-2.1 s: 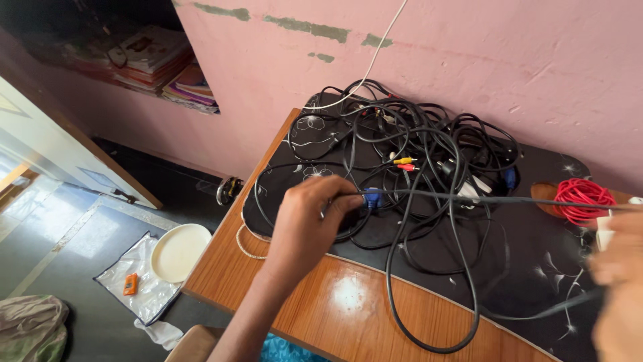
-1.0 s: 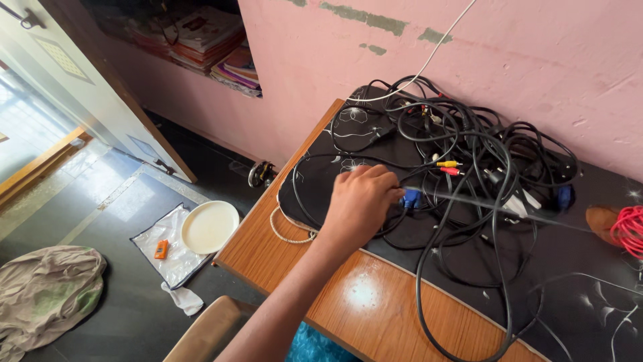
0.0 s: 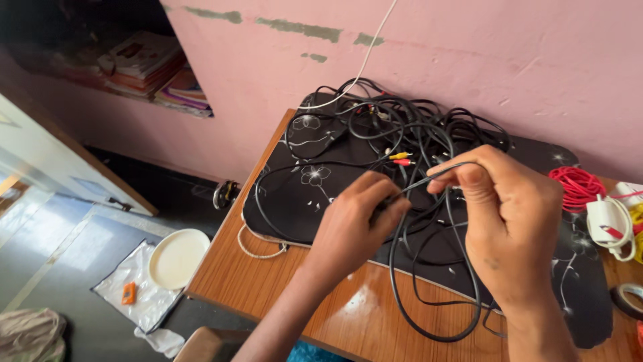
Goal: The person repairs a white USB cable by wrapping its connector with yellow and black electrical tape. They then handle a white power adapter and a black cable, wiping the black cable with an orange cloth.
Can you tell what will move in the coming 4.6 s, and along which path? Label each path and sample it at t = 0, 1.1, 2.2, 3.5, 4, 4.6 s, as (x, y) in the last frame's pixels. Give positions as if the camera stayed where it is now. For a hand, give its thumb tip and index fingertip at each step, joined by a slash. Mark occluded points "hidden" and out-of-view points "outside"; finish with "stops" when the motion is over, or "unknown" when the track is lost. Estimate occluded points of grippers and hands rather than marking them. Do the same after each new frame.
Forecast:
black power adapter with thin cable: (384, 209) (368, 196) (389, 235) (381, 211) (378, 201) (379, 204)
orange cloth: (639, 336) outside (400, 225) (455, 223) (398, 213) (393, 218)
left hand: (412, 210)/(400, 198) (357, 166)/(382, 177) (370, 198)/(395, 212) (355, 191)/(389, 194) (358, 194)/(392, 198) (358, 195)/(393, 204)
right hand: (464, 161)/(443, 175) outside (422, 241)/(403, 232) (442, 225)/(453, 218) (386, 230)/(394, 222) (385, 229)/(389, 222)

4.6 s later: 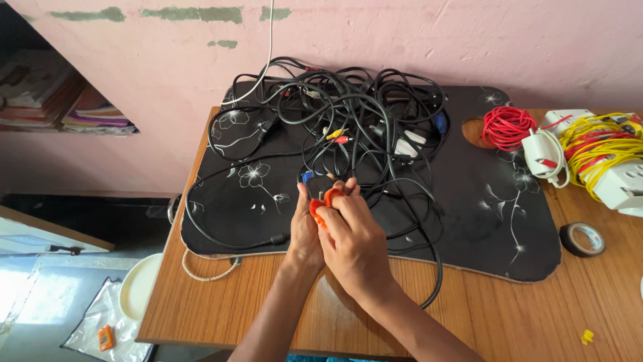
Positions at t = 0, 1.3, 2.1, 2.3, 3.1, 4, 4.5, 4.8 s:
black power adapter with thin cable: (320, 188) (326, 195) (329, 197) (332, 206) (333, 244) (356, 235) (259, 152) (287, 163)
orange cloth: (325, 206) (339, 215) (420, 217) (566, 230) (608, 297) stops
left hand: (296, 185)/(334, 184) (299, 189)/(330, 184) (297, 184)/(332, 184) (301, 186)/(332, 185) (362, 227)/(366, 218) (353, 220)/(355, 194) (269, 149)/(245, 132) (300, 170)/(286, 142)
right hand: (325, 217)/(326, 209) (339, 222)/(338, 214) (427, 204)/(426, 192) (548, 223)/(556, 218) (385, 189)/(366, 175) (384, 159)/(368, 143) (301, 283)/(303, 262) (330, 238)/(355, 230)

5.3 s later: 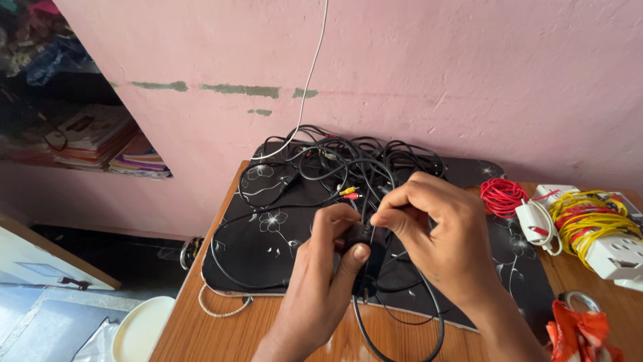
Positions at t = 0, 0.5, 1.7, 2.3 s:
black power adapter with thin cable: (365, 256) (356, 261) (364, 285) (234, 195)
left hand: (367, 243)/(358, 220) (350, 244)/(350, 225) (345, 258)/(353, 243) (214, 179)/(210, 173)
right hand: (369, 216)/(387, 214) (365, 233)/(373, 242) (365, 223)/(364, 228) (312, 307)/(316, 305)

